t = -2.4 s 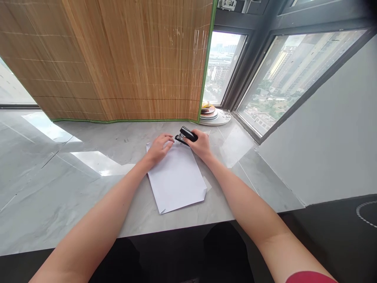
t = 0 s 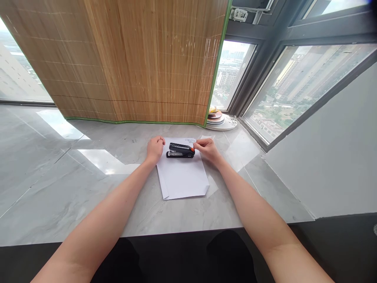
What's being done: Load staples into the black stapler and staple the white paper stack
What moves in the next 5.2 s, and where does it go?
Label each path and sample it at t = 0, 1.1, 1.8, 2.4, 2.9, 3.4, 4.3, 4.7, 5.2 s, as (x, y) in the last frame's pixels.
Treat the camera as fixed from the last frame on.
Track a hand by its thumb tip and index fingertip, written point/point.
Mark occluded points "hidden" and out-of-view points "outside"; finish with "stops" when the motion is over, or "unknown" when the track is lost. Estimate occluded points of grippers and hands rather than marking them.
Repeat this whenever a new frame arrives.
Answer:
black stapler: (180, 151) (180, 150) (179, 141) (184, 143) (182, 154) stops
strip of staples: hidden hidden hidden (159, 140) (170, 138) (175, 138) (211, 138) stops
strip of staples: (135, 140) (135, 140) (135, 140) (135, 140) (135, 140) (135, 140) hidden hidden (150, 137)
left hand: (162, 143)/(165, 145) (156, 140)/(159, 141) (154, 128)/(167, 131) (161, 136)/(162, 130) (173, 136)/(172, 136) (177, 141)/(175, 139) (148, 136)/(148, 134) (148, 136)/(147, 140) (158, 133)/(160, 132)
right hand: (194, 145)/(196, 152) (182, 156)/(180, 148) (185, 146)/(176, 145) (185, 147)/(185, 140) (184, 157)/(182, 150) (180, 149)/(175, 141) (211, 141)/(208, 136) (210, 143)/(209, 136) (189, 145)/(186, 142)

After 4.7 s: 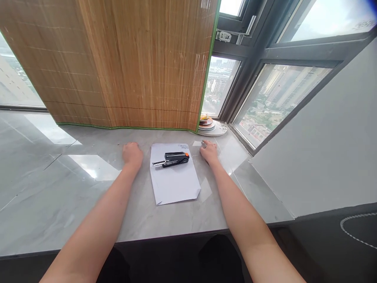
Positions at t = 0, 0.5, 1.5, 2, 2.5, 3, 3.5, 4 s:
black stapler: (176, 159) (176, 159) (179, 154) (178, 153) (178, 153) (183, 151) (186, 150) (176, 156)
strip of staples: hidden (144, 143) (160, 148) (162, 154) (161, 154) (163, 153) hidden hidden
left hand: (141, 142)/(141, 147) (152, 139)/(153, 139) (167, 149)/(168, 147) (168, 156)/(169, 150) (168, 157)/(167, 156) (167, 155)/(165, 154) (169, 155)/(168, 153) (168, 159)/(168, 151)
right hand: (202, 149)/(201, 142) (181, 151)/(178, 148) (177, 157)/(176, 150) (178, 157)/(176, 150) (178, 157)/(176, 150) (182, 155)/(181, 147) (184, 154)/(183, 147) (174, 161)/(173, 153)

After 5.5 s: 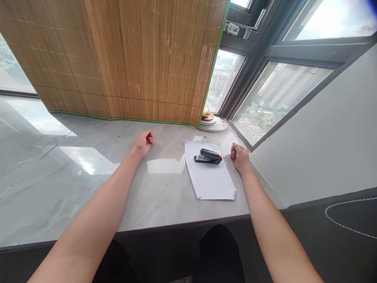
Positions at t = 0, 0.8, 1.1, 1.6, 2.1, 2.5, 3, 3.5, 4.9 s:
white paper stack: (209, 171) (209, 171) (209, 171) (209, 171) (166, 172) (126, 173) (172, 178) stops
left hand: (152, 130)/(150, 136) (132, 154)/(132, 147) (102, 165)/(86, 160) (101, 166)/(87, 160) (101, 167)/(88, 160) (95, 167)/(90, 161) (93, 167)/(88, 162) (81, 174)/(86, 169) (180, 189)/(179, 187)
right hand: (232, 142)/(234, 151) (229, 144)/(230, 152) (220, 149)/(223, 155) (205, 148)/(204, 141) (172, 144)/(173, 138) (137, 144)/(132, 138) (190, 150)/(195, 158) (224, 160)/(223, 165) (225, 159)/(222, 163)

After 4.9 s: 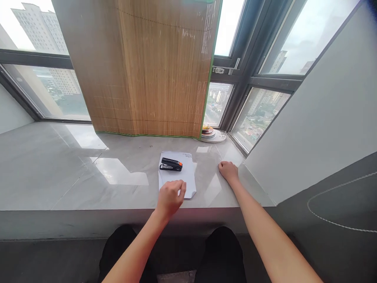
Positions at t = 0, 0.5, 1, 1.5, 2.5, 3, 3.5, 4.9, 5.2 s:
black stapler: (171, 164) (171, 164) (171, 164) (171, 164) (178, 161) (177, 161) (177, 162) (178, 157) (180, 165)
left hand: (181, 181)/(182, 182) (143, 166)/(136, 161) (143, 165)/(136, 161) (142, 166)/(136, 161) (160, 159)/(164, 154) (160, 157)/(163, 155) (152, 153)/(156, 153) (158, 158)/(162, 154) (154, 153)/(155, 149)
right hand: (222, 164)/(220, 168) (221, 164)/(220, 168) (221, 164)/(220, 168) (197, 163)/(199, 166) (180, 163)/(181, 160) (190, 157)/(189, 163) (189, 160)/(196, 164) (180, 159)/(176, 156) (179, 167)/(179, 161)

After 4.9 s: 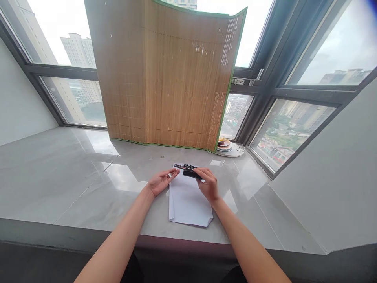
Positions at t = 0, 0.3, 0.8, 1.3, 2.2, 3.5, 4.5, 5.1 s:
black stapler: (193, 172) (194, 181) (192, 183) (192, 183) (192, 183) (192, 173) stops
strip of staples: (160, 157) (160, 157) (160, 157) (160, 157) hidden (176, 163) (179, 169) (179, 170)
strip of staples: hidden (167, 168) (173, 172) (210, 165) (214, 162) (222, 163) stops
left hand: (170, 172)/(175, 167) (167, 166)/(168, 162) (172, 173)/(172, 167) (154, 160)/(160, 176) (162, 162)/(165, 156) (182, 161)/(183, 161) (187, 172)/(185, 172) (180, 172)/(180, 171)
right hand: (196, 175)/(192, 171) (194, 184)/(193, 177) (176, 180)/(173, 178) (210, 164)/(209, 163) (215, 162)/(214, 164) (192, 174)/(189, 169) stops

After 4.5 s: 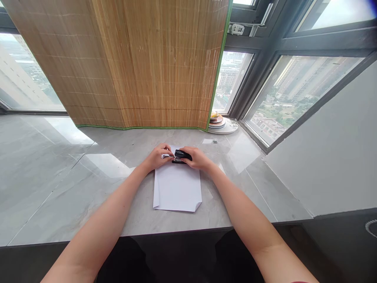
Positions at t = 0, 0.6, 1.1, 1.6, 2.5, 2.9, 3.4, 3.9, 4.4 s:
black stapler: (182, 156) (182, 157) (177, 164) (177, 163) (202, 147) (201, 149) (198, 151) (196, 151) (194, 152)
white paper stack: (177, 181) (177, 181) (177, 181) (177, 181) (180, 177) (180, 181) (181, 187) stops
left hand: (175, 158)/(173, 158) (168, 159)/(168, 158) (174, 173)/(177, 155) (163, 144)/(165, 143) (164, 148)/(166, 149) (167, 151)/(168, 150) (169, 154)/(170, 153) stops
right hand: (182, 159)/(178, 155) (182, 159)/(178, 154) (176, 167)/(172, 162) (175, 168)/(173, 162) (203, 147)/(198, 140) (199, 151)/(193, 144) (194, 152)/(189, 146) (192, 152)/(187, 147) (193, 151)/(186, 148)

